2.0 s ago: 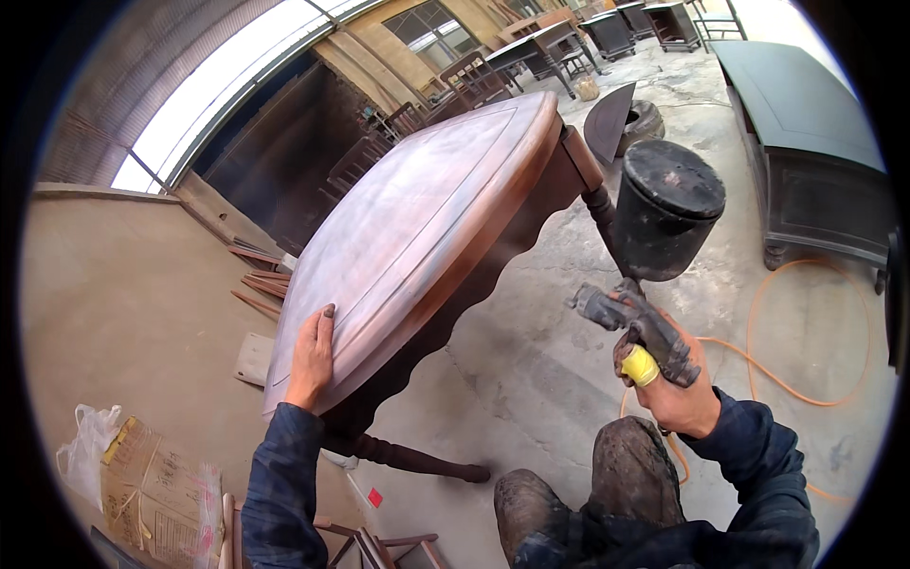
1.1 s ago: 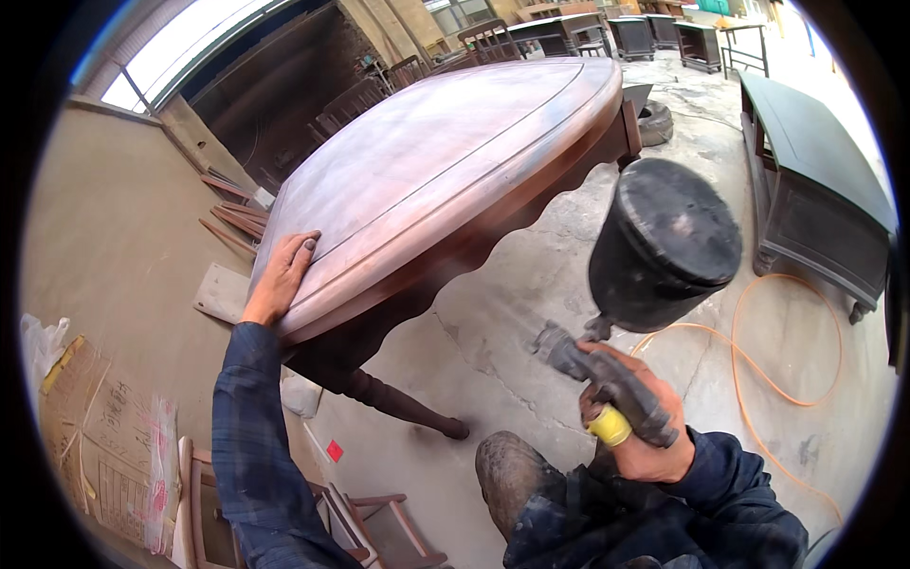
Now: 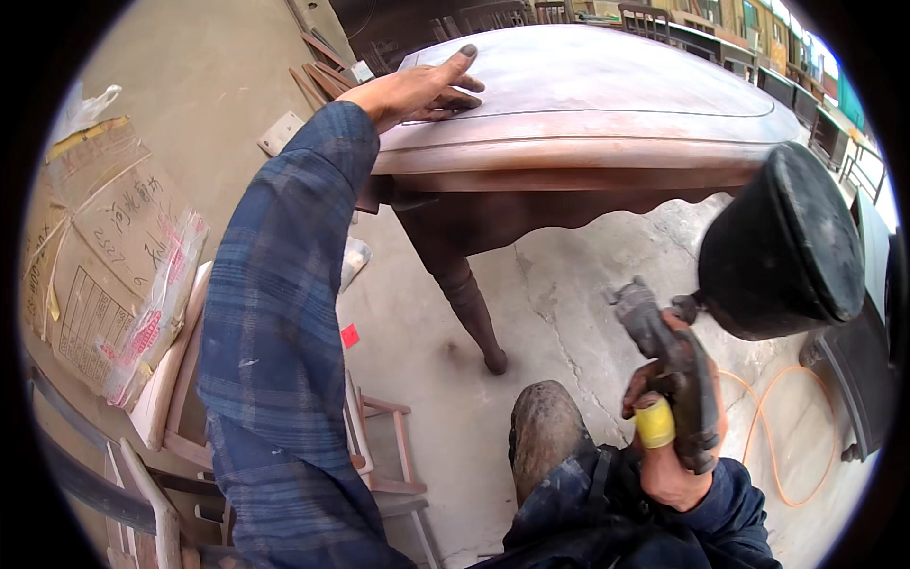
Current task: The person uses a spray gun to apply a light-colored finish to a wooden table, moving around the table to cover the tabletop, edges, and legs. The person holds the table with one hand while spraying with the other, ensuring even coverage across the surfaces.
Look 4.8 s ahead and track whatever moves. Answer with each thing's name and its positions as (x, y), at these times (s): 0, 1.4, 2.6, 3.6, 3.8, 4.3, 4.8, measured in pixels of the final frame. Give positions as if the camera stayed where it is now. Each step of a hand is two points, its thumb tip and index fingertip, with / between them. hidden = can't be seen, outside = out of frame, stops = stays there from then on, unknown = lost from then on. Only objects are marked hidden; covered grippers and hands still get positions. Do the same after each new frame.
black spray gun with paint cup: (725, 299) (763, 356) (834, 357) (812, 335) (754, 316) (554, 245) (841, 330)
left hand: (477, 56)/(481, 90) (494, 44)/(486, 86) (484, 60)/(474, 91) (489, 60)/(481, 97) (502, 52)/(490, 93) (498, 52)/(483, 89) (541, 75)/(494, 90)
right hand: (635, 402)/(651, 354) (667, 425)/(699, 373) (762, 407)/(784, 361) (732, 401)/(749, 356) (669, 407)/(689, 362) (532, 387)/(540, 335) (785, 381)/(799, 345)

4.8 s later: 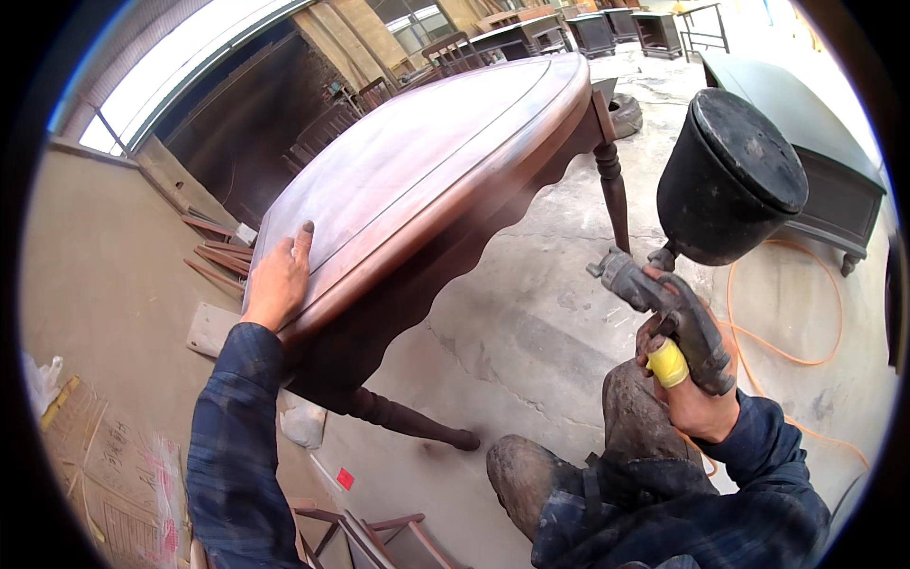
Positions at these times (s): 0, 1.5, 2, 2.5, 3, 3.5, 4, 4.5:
black spray gun with paint cup: (694, 242) (661, 216) (705, 133) (684, 188) (685, 115) (680, 77) (698, 107) (700, 148)
right hand: (649, 348)/(649, 298) (678, 315)/(674, 300) (695, 193)/(683, 161) (701, 277)/(688, 240) (687, 176)/(671, 150) (671, 112)/(661, 105) (697, 151)/(683, 128) (697, 190)/(686, 169)

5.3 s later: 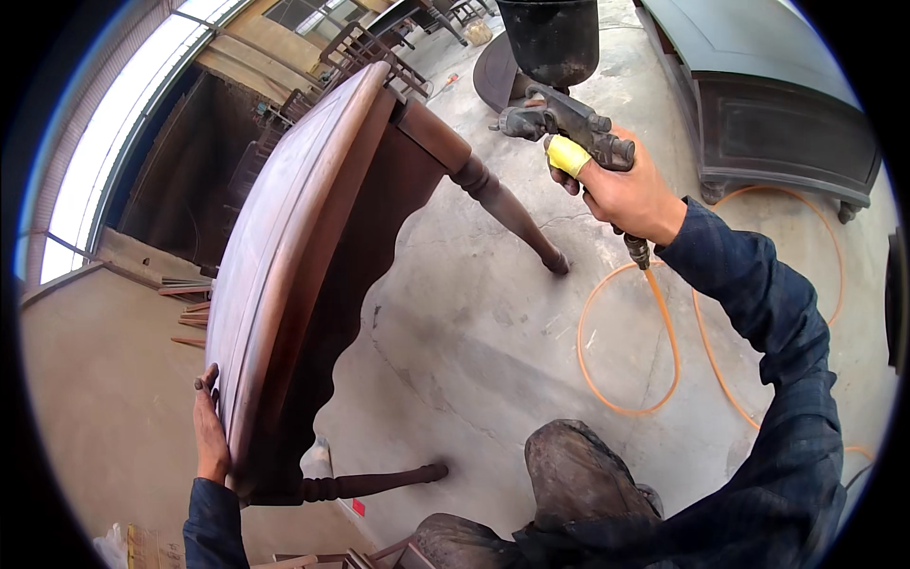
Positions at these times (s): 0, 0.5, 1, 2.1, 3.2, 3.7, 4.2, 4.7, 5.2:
black spray gun with paint cup: (557, 78) (593, 188) (600, 258) (595, 170) (558, 103) (553, 92) (547, 83) (487, 66) (506, 68)
left hand: (193, 384)/(213, 370) (190, 381)/(211, 365) (189, 381)/(207, 364) (230, 422)/(226, 395) (320, 152)/(311, 158) (322, 145)/(315, 152) stops
right hand: (561, 160)/(544, 151) (581, 270)/(572, 233) (592, 312)/(588, 284) (581, 247)/(576, 220) (604, 116)/(561, 103) (604, 93)/(537, 87) (578, 84)/(535, 83) (520, 52)/(470, 53) (542, 52)/(485, 55)

